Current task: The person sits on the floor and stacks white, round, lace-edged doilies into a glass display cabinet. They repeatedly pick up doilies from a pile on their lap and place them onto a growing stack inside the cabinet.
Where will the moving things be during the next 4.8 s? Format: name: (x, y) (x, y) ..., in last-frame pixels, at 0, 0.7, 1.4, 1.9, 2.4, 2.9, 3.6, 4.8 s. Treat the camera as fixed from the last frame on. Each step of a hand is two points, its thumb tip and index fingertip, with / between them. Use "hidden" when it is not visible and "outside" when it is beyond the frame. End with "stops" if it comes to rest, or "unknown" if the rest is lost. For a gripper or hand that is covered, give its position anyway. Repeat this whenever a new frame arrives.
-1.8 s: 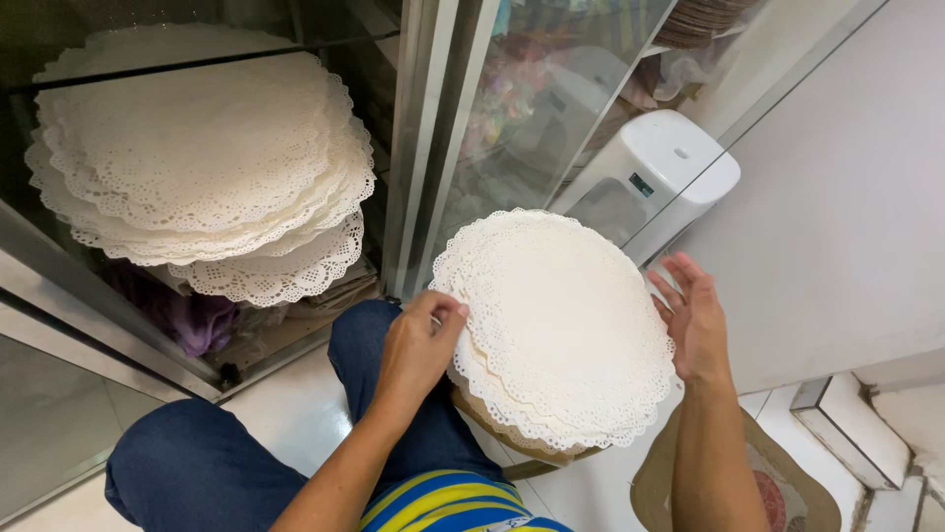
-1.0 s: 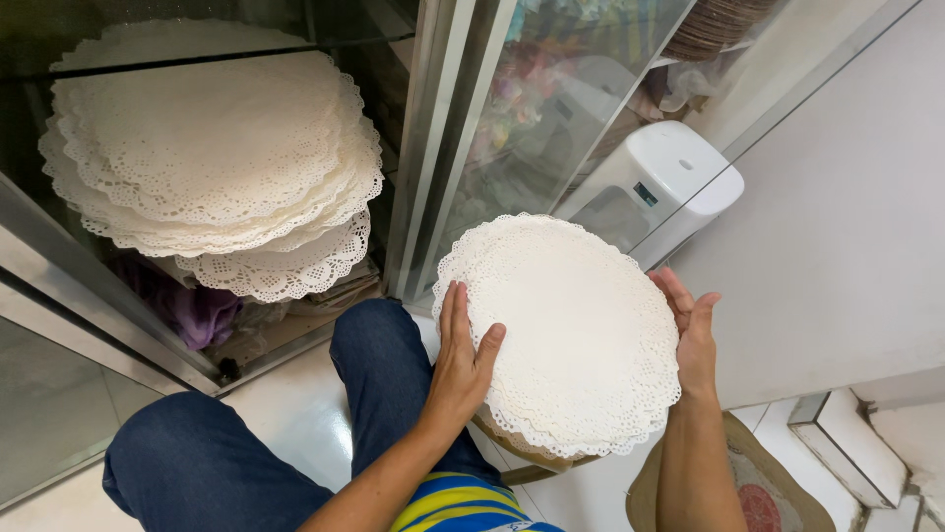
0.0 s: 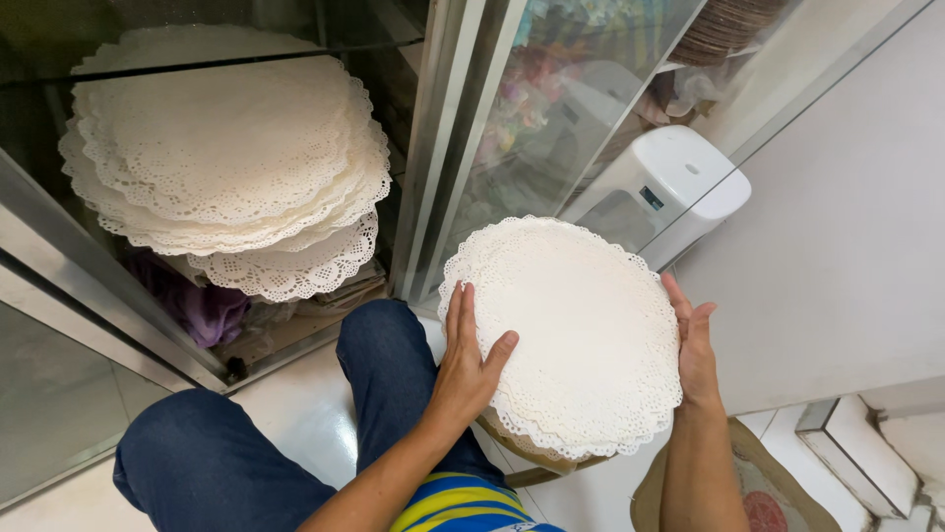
bunch of white lace doilies: (216, 127) (216, 127) (216, 127) (216, 127) (216, 127) (235, 126) (226, 103) (229, 111)
left hand: (511, 332)/(467, 282) (505, 338)/(466, 285) (503, 334)/(465, 278) (331, 241)/(282, 214) (177, 173)/(107, 154) (172, 189)/(109, 165) (138, 170)/(120, 153) (230, 187)/(252, 185)
right hand: (717, 307)/(665, 276) (665, 317)/(666, 292) (668, 306)/(693, 269) (500, 181)/(483, 154) (364, 146)/(362, 128) (353, 104)/(356, 107) (334, 128)/(343, 132) (302, 112)/(322, 114)

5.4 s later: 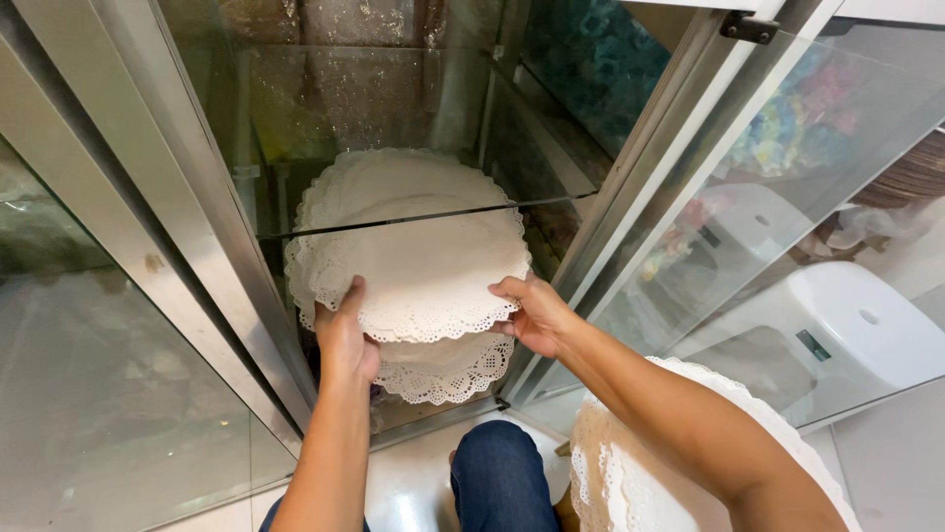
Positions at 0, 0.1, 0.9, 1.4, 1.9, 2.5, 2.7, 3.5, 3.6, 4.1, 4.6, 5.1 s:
bunch of white lace doilies: (424, 269) (424, 275) (440, 297) (502, 343) (626, 426) (693, 504) (686, 509) (659, 503) stops
left hand: (355, 294)/(334, 294) (370, 291)/(339, 283) (381, 309)/(363, 303) (445, 353)/(429, 337) (575, 428)/(558, 390) (662, 457)/(628, 412) (653, 439)/(629, 397) (672, 498)/(648, 428) (666, 495)/(645, 428) (552, 370)/(531, 337) (418, 279)/(408, 263) (437, 258)/(428, 223)
right hand: (491, 287)/(499, 276) (497, 284)/(502, 277) (514, 255)/(514, 253) (593, 317)/(587, 312) (825, 465)/(811, 417) outside/(893, 521) outside/(896, 530) outside/(819, 501) outside/(804, 497) (668, 416)/(659, 364) (498, 246)/(486, 250) (485, 243)/(473, 257)

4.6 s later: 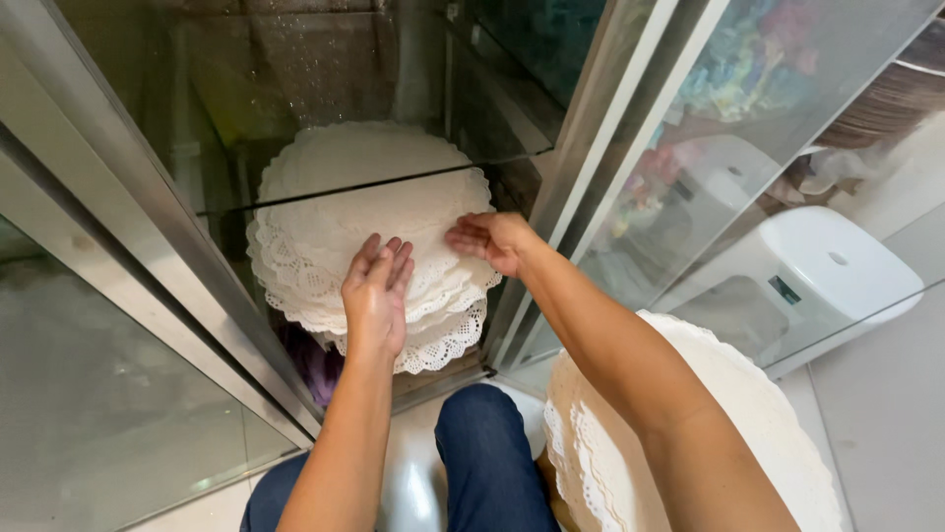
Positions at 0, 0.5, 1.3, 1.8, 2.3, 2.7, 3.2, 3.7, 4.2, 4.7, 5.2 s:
bunch of white lace doilies: (376, 219) (376, 219) (379, 211) (399, 210) (404, 256) (402, 265) (434, 281) (542, 341) (657, 448) (655, 453) (643, 463)
left hand: (385, 252)/(375, 237) (408, 232)/(396, 197) (375, 258)/(379, 250) (349, 275)/(373, 264) (349, 285)/(324, 276) (350, 282)/(323, 274) (375, 305)/(339, 292) (501, 358)/(466, 329) (618, 426)/(598, 390) (618, 420)/(585, 363) (629, 440)/(600, 379)
right hand: (468, 215)/(457, 221) (456, 213)/(446, 229) (480, 171)/(448, 201) (460, 221)/(454, 223) (480, 208)/(460, 226) (490, 221)/(479, 231) (510, 266)/(509, 252) (653, 356)/(644, 326) (833, 495)/(811, 461) (841, 500)/(856, 477) (773, 492)/(793, 454)

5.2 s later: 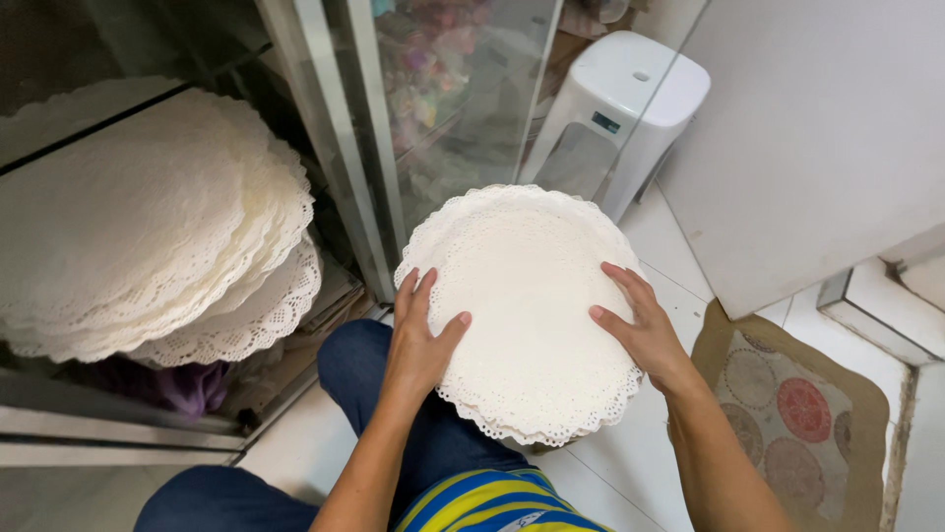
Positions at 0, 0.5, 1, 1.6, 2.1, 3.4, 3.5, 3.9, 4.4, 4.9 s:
bunch of smaller white lace doilies: (121, 207) (121, 207) (121, 207) (121, 207) (100, 217) (133, 181) (151, 200) (147, 236) (136, 226) (192, 232)
left hand: (467, 315)/(432, 272) (445, 303)/(409, 259) (127, 310)/(79, 308) (119, 306)/(73, 302) (111, 296)/(91, 285) outside outside/(6, 318) (26, 284)/(55, 290) (42, 281)/(2, 311) (129, 280)/(80, 273)
right hand: (588, 303)/(602, 264) (606, 270)/(612, 216) (248, 170)/(247, 163) (202, 165)/(221, 164) (175, 161)/(206, 164) (182, 163)/(191, 170) (198, 169)/(203, 178) (204, 156)/(236, 181) (163, 162)/(184, 162) (208, 178)/(229, 171)

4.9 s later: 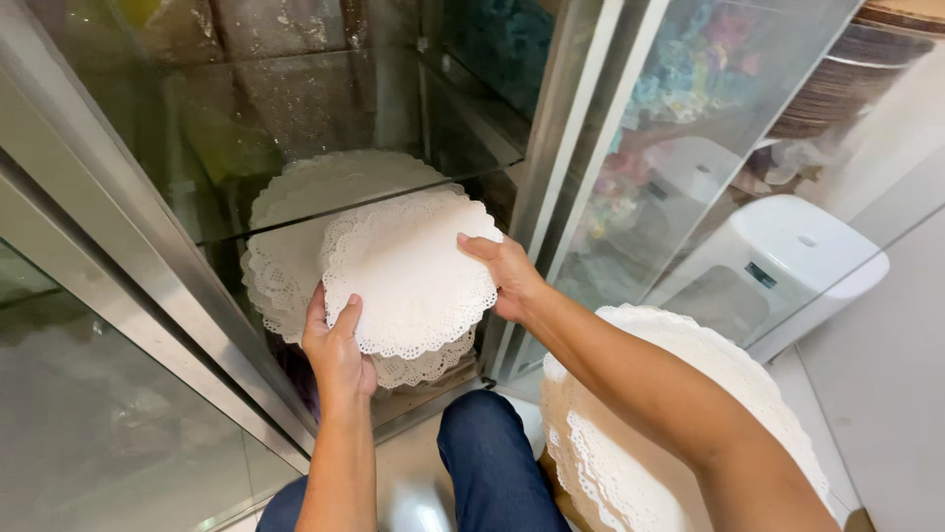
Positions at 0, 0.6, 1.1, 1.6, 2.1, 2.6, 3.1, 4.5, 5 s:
bunch of smaller white lace doilies: (412, 273) (528, 319) (650, 417) (663, 436) (646, 437) stops
left hand: (355, 295)/(322, 279) (453, 322)/(407, 294) (590, 376)/(555, 336) (622, 418)/(609, 373) (662, 467)/(642, 416) (646, 472)/(631, 423) (610, 418)/(596, 366) (361, 284)/(353, 261) (363, 295)/(354, 271)
right hand: (450, 240)/(457, 237) (633, 284)/(619, 273) (790, 398)/(806, 368) (783, 441)/(797, 418) (701, 451)/(701, 406) (680, 458)/(684, 411) (694, 416)/(680, 358) (436, 274)/(425, 259) (419, 282)/(411, 264)

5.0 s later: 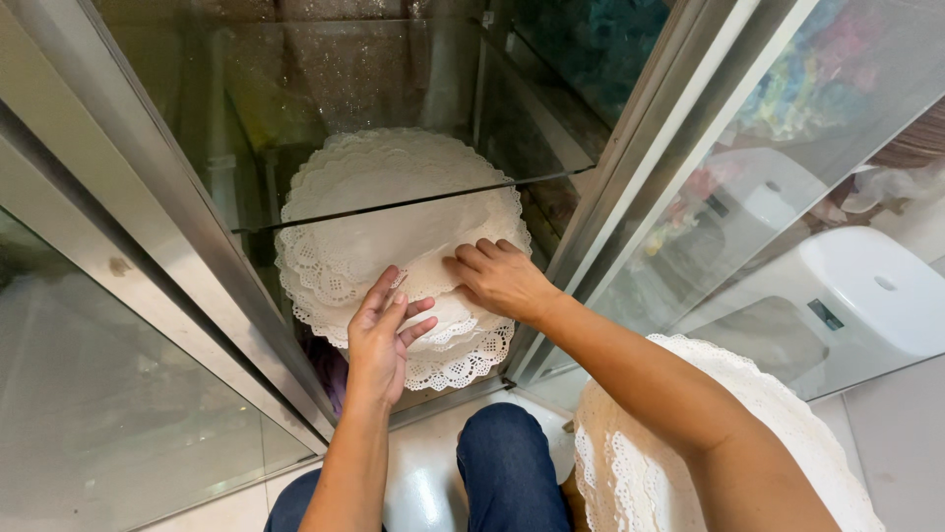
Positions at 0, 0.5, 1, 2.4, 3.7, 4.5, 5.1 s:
bunch of mixed-size white lace doilies: (396, 225) (403, 213) (403, 213) (403, 277) (404, 272) (533, 342) (749, 485)
left hand: (402, 295)/(393, 267) (368, 300)/(372, 291) (357, 287)/(325, 283) (349, 325)/(326, 303) (343, 307)/(333, 299) (484, 370)/(455, 346) (665, 481)/(622, 418)
right hand: (459, 284)/(453, 265) (468, 250)/(460, 246) (455, 264)/(451, 262) (532, 190)/(492, 211) (474, 248)/(475, 249) (630, 368)/(622, 341) outside/(866, 494)

